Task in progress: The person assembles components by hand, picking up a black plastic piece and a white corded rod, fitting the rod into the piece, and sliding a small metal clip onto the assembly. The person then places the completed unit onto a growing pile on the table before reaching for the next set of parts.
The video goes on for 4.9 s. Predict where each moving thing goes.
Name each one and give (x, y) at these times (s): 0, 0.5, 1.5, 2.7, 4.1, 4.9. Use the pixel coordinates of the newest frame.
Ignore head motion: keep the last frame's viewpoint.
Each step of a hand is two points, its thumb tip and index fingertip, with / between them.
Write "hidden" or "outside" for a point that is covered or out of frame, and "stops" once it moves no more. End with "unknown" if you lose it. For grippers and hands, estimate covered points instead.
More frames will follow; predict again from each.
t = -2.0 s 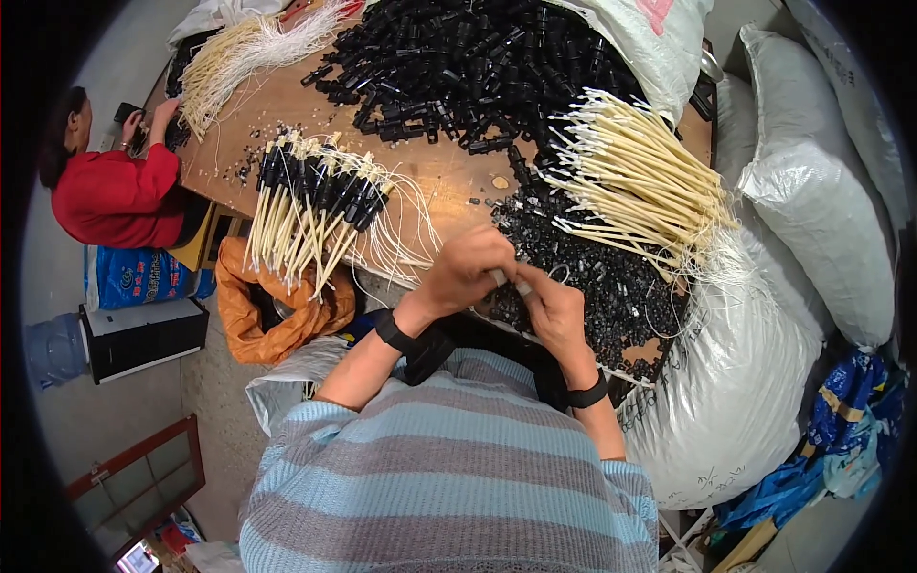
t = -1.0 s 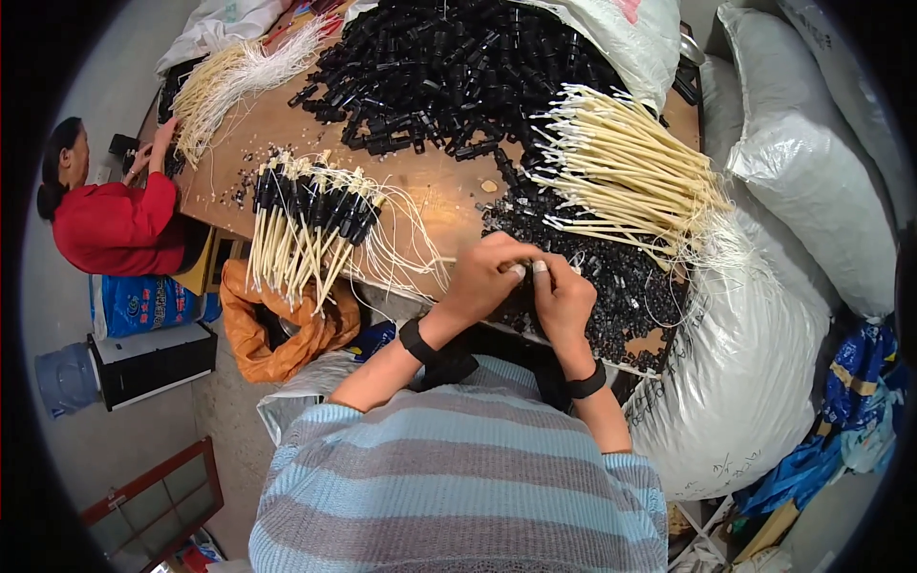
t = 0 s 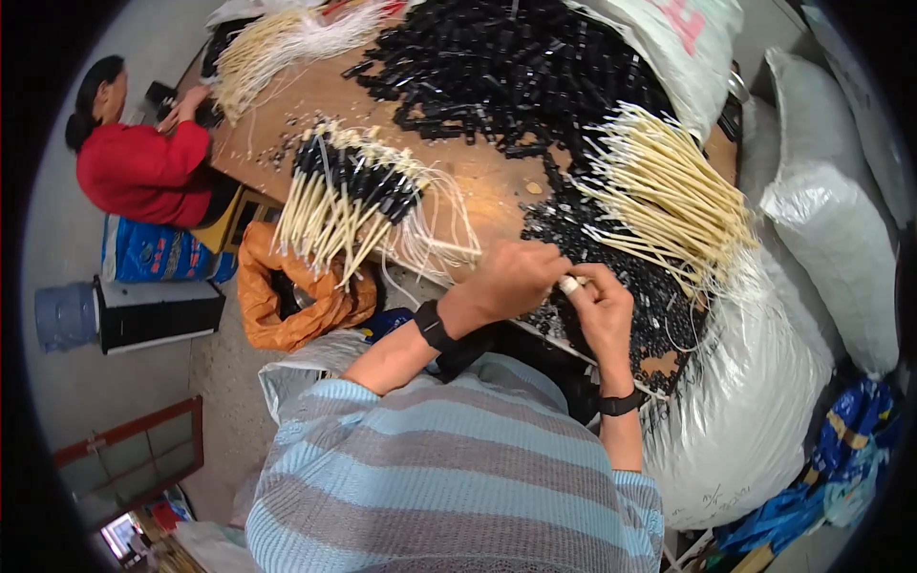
cream corded rod: (470, 252) (354, 224) hidden hidden hidden hidden
black plastic piece: (559, 275) (394, 183) hidden hidden hidden hidden
cream corded rod: hidden hidden (566, 257) (526, 226) (541, 270) (557, 261)
black plastic piece: (553, 175) (553, 175) (530, 222) (503, 232) (528, 265) (566, 265)
left hand: (540, 275)/(558, 268) (402, 193)/(395, 170) (518, 230)/(542, 217) (512, 239)/(521, 231) (527, 269)/(540, 261) (547, 252)/(553, 244)
right hand: (561, 284)/(565, 273) (547, 270)/(558, 241) (586, 286)/(587, 269) (568, 286)/(569, 272) (549, 281)/(550, 269) (572, 272)/(567, 275)

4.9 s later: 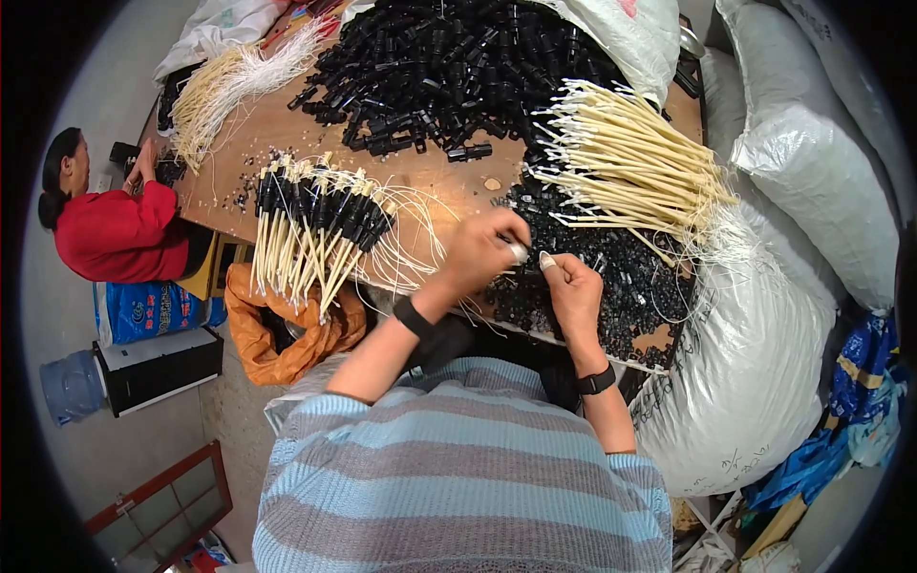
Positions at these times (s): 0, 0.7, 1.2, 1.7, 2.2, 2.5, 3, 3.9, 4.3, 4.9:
cream corded rod: (527, 254) (521, 270) (510, 268) (456, 263) (269, 221) hidden hidden hidden hidden hidden
black plastic piece: (536, 256) (524, 266) (518, 267) (471, 256) (270, 195) hidden hidden hidden hidden hidden
cream corded rod: hidden hidden hidden hidden hidden hidden (613, 223) (546, 283) (539, 278) (472, 216)
black plastic piece: (468, 152) (468, 152) (468, 152) (468, 152) (468, 152) (468, 152) (483, 173) (508, 264) (502, 270) (449, 235)
left hand: (514, 246)/(518, 238) (518, 267)/(527, 249) (500, 273)/(520, 251) (437, 258)/(457, 235) (272, 208)/(263, 191) (334, 196)/(330, 167) (476, 184)/(464, 180) (480, 259)/(514, 250) (504, 283)/(521, 265) (465, 241)/(466, 222)
right hand: (544, 262)/(539, 266) (552, 268)/(547, 264) (542, 279)/(537, 262) (497, 257)/(501, 241) (455, 275)/(451, 266) (479, 273)/(479, 260) (646, 243)/(649, 227) (543, 280)/(546, 259) (558, 264)/(563, 255) (568, 270)/(566, 262)

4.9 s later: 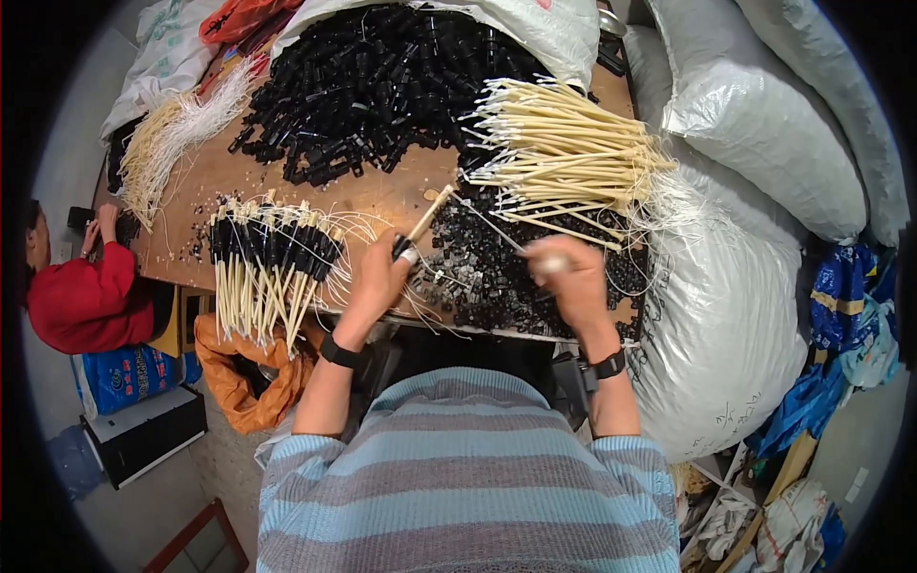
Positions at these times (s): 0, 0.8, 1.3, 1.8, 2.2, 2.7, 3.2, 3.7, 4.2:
cream corded rod: (421, 226) (470, 266) (470, 281) (481, 278) (470, 279) (455, 271) (479, 265) (488, 270) (494, 267)
black plastic piece: (403, 249) (460, 274) (454, 278) (492, 278) (483, 279) (475, 265) (475, 263) (469, 266) (475, 271)
left hand: (419, 252)/(418, 234) (435, 277)/(459, 255) (451, 282)/(457, 274) (432, 228)/(440, 212) (412, 232)/(425, 209) (476, 262)/(482, 247) (472, 260)/(475, 253) (470, 271)/(473, 264) (468, 278)/(479, 261)
right hand: (521, 262)/(517, 255) (480, 275)/(476, 265) (473, 285)/(468, 271) (503, 274)/(496, 271) (496, 270)/(488, 272) (486, 265)/(480, 266) (489, 270)/(489, 266) (490, 288)/(486, 275) (513, 285)/(498, 266)

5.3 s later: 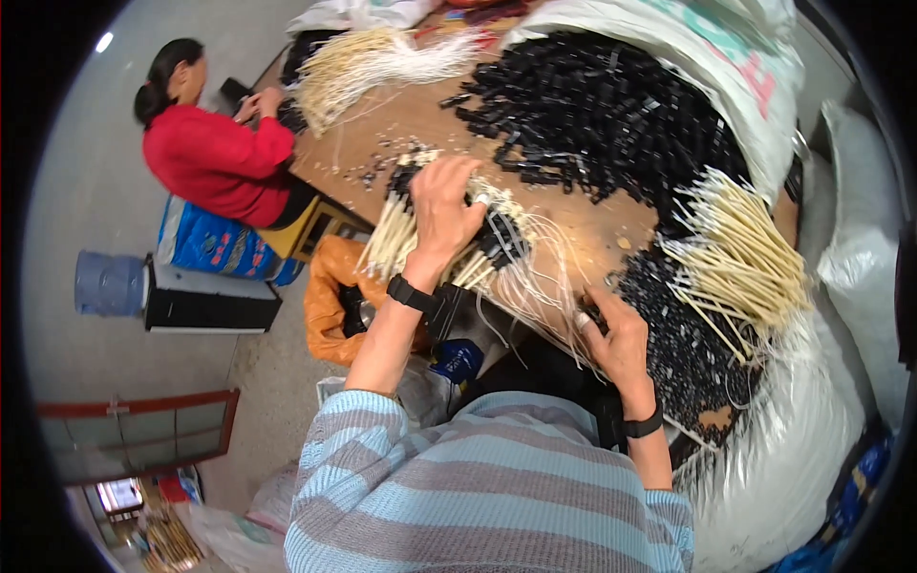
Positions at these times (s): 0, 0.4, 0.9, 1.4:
cream corded rod: (712, 324) (701, 316) (671, 296) (646, 340)
black plastic piece: hidden (575, 192) (603, 251) (623, 333)
left hand: (472, 196)/(476, 166) (558, 215)/(576, 213) (594, 259)/(606, 242) (620, 330)/(640, 319)
right hand: (582, 319)/(589, 289) (714, 335)/(719, 327) (683, 339)/(685, 330) (649, 329)/(661, 322)

